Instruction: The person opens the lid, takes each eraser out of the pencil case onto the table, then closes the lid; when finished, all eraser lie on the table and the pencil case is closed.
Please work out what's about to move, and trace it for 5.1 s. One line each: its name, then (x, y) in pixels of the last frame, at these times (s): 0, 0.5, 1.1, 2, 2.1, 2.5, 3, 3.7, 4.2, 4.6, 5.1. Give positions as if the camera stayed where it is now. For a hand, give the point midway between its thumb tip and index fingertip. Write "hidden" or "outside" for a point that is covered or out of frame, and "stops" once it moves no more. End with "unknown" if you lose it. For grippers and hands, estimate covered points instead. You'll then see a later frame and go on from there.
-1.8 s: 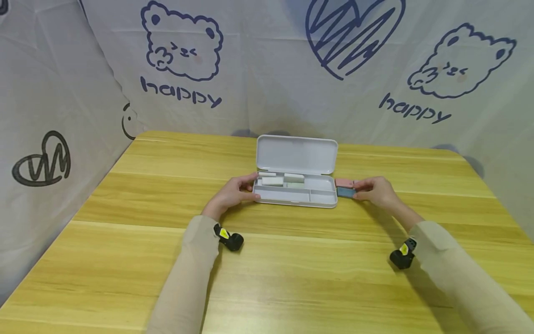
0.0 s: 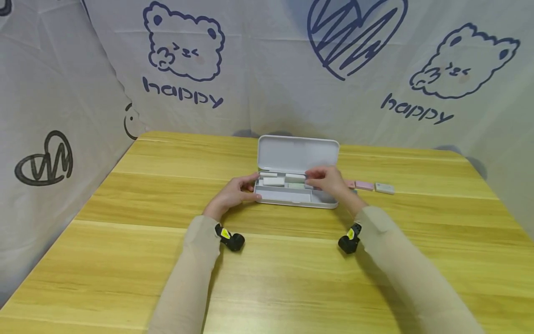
white eraser: (295, 177) (296, 178) (295, 177) (310, 177) (313, 176) (324, 176) (343, 179) (367, 187) (369, 194) stops
right hand: (302, 178) (300, 179) (300, 178) (315, 171) (317, 171) (328, 172) (345, 175) (369, 182) (370, 189) (370, 194) (369, 196)

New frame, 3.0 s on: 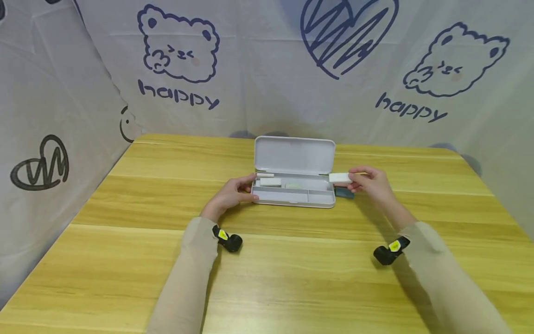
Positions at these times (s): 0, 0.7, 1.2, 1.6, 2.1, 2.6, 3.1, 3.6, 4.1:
white eraser: (340, 178) (363, 185) (365, 192) stops
right hand: (342, 174) (365, 180) (366, 187) (366, 192) (366, 194) (365, 190) (351, 182) (329, 177) (304, 179)

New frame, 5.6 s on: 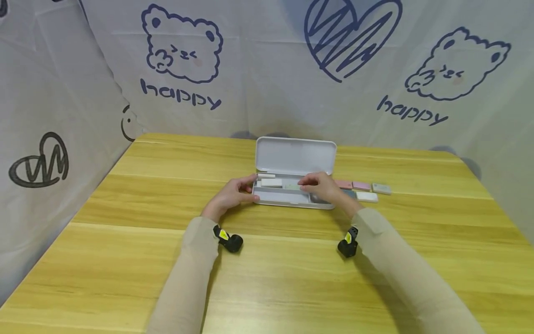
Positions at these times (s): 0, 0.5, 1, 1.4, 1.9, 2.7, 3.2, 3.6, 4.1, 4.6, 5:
pale green eraser: (293, 185) (296, 183) (301, 181) (312, 181) (330, 183) (365, 190) (381, 192) (390, 195) stops
right hand: (296, 185) (297, 180) (305, 176) (316, 176) (333, 178) (365, 186) (382, 189) (391, 193) (388, 195) stops

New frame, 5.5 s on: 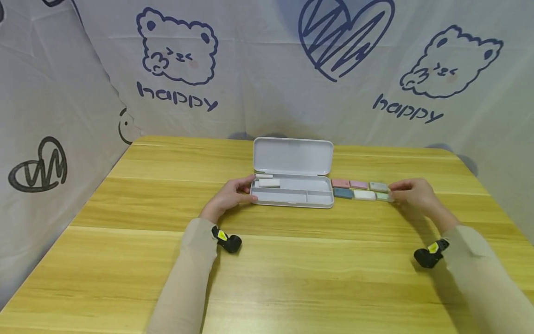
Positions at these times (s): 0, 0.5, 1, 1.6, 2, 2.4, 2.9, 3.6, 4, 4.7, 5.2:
right hand: (381, 189) (362, 181) (341, 178) (317, 176) (302, 175) (287, 175) (278, 177) (273, 181) (273, 183) (274, 181) (279, 179)

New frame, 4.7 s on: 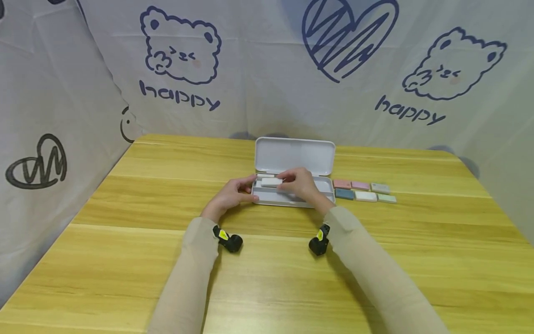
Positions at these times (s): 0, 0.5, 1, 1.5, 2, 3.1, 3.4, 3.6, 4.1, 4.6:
white eraser: (272, 182) (278, 181) (288, 182) (305, 185) (320, 190) (348, 201) stops
right hand: (275, 181) (281, 179) (291, 180) (308, 183) (322, 187) (349, 199) stops

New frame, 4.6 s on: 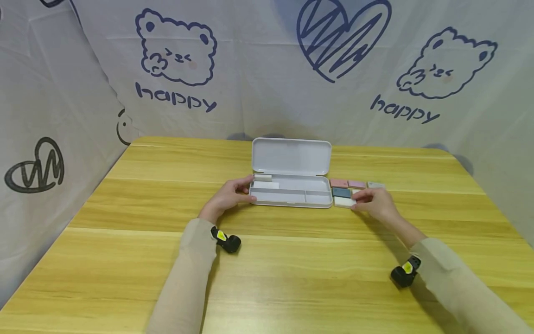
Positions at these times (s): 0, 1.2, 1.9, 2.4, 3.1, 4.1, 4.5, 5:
right hand: (347, 201) (322, 183) (299, 178) (287, 177) (273, 176) (268, 177) (271, 175) (278, 172)

